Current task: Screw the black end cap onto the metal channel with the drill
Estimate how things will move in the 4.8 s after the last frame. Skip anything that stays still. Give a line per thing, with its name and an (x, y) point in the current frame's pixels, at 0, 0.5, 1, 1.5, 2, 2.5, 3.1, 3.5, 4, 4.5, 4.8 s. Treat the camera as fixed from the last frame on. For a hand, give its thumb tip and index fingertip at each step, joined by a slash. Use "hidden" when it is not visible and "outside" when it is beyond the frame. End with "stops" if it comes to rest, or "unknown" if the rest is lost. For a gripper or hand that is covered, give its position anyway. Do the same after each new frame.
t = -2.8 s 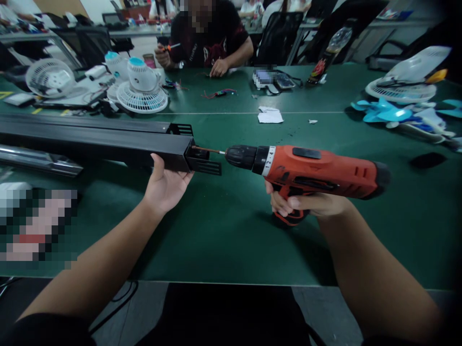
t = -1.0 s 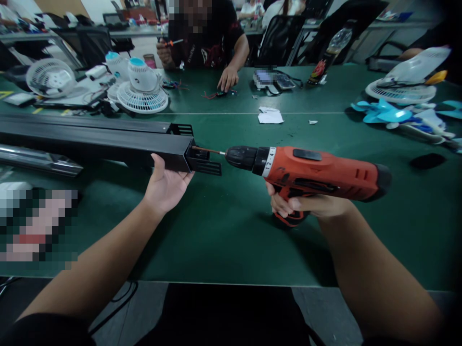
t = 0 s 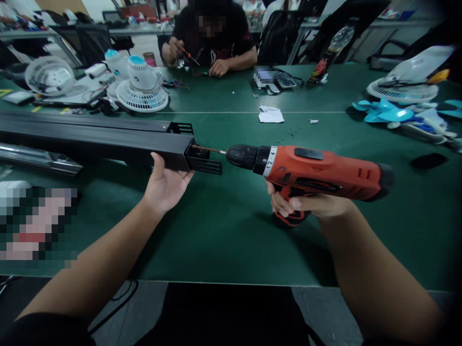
right hand: (289, 207)/(269, 193) (290, 208)/(267, 192) (289, 208)/(267, 189) (291, 209)/(261, 185) (288, 210)/(262, 189) (287, 210)/(265, 190) (288, 209)/(265, 188) (288, 210)/(264, 188) (289, 214)/(259, 176) (290, 216)/(266, 192) (291, 216)/(265, 191)

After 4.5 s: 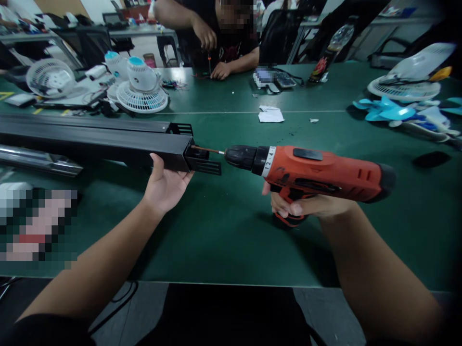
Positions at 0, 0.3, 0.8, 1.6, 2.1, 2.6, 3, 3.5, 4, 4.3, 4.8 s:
left hand: (152, 145)/(177, 136) (153, 143)/(180, 138) (151, 144)/(179, 138) (155, 143)/(181, 139) (153, 145)/(177, 136) (152, 143)/(178, 138) (157, 143)/(180, 142) (155, 143)/(180, 142) (157, 143)/(182, 144) (157, 143)/(181, 144) (154, 143)/(179, 138)
right hand: (289, 216)/(266, 193) (291, 216)/(264, 191) (287, 217)/(259, 180) (291, 218)/(267, 194) stops

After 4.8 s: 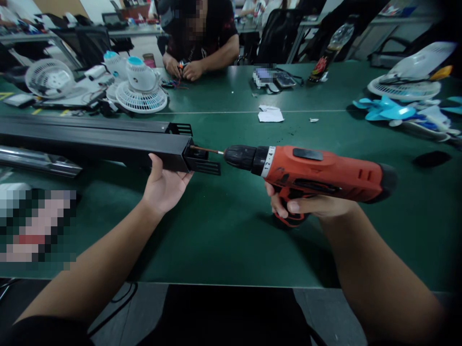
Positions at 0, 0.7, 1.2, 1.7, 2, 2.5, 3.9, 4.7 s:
right hand: (287, 211)/(269, 194) (288, 214)/(270, 192) (286, 211)/(267, 193) (284, 209)/(268, 194) (284, 210)/(268, 194) (284, 210)/(268, 194) (285, 211)/(266, 194) (301, 213)/(268, 192)

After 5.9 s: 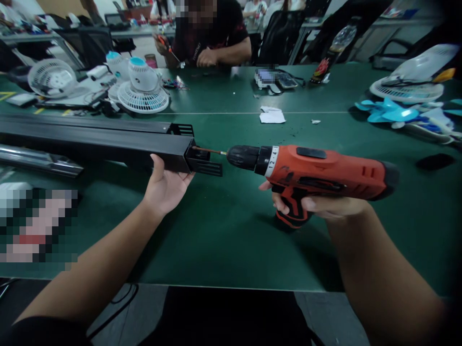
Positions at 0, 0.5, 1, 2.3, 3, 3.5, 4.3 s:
left hand: (155, 144)/(179, 136) (151, 145)/(176, 137) (153, 145)/(178, 136) (147, 146)/(180, 139) (149, 147)/(180, 140) (145, 147)/(178, 138) (149, 146)/(179, 138)
right hand: (301, 207)/(274, 180) (276, 198)/(271, 182) (273, 194)/(274, 194) (281, 206)/(271, 192) stops

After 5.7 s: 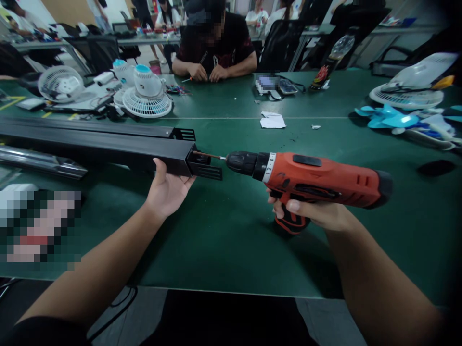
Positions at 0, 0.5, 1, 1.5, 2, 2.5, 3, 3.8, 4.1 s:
right hand: (279, 203)/(270, 199) (276, 197)/(273, 209) (278, 197)/(275, 210) (276, 199)/(265, 193) (289, 218)/(264, 192) (286, 216)/(271, 198) (294, 214)/(267, 195) (307, 223)/(265, 196) (291, 216)/(266, 200)

